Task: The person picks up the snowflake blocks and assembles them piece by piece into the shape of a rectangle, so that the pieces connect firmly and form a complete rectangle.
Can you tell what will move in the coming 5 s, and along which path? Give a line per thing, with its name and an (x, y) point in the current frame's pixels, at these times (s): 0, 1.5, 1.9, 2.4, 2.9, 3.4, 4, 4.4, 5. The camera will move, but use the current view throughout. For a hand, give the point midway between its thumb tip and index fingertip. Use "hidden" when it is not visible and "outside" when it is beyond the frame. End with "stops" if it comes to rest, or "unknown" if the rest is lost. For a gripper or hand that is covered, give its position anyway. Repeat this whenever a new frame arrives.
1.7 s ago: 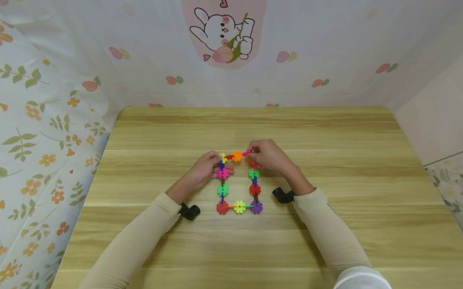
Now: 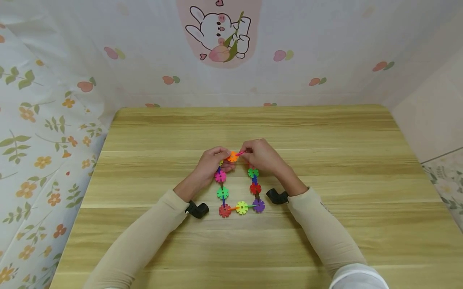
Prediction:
right hand: (243, 157) (254, 157) (254, 153) (253, 152) stops

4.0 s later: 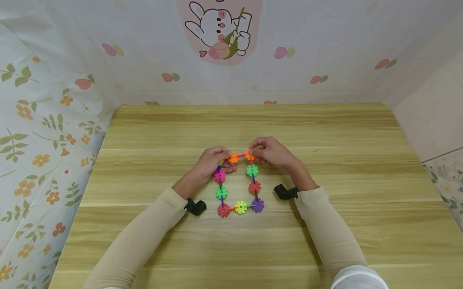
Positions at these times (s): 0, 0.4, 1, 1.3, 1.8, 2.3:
colorful snowflake block frame: (238, 184) (238, 185) (240, 182) (241, 176) (241, 164) (244, 160)
left hand: (234, 154) (234, 155) (235, 153) (234, 148) (229, 138) (224, 143)
right hand: (252, 152) (250, 152) (251, 150) (252, 149) (256, 162) (265, 155)

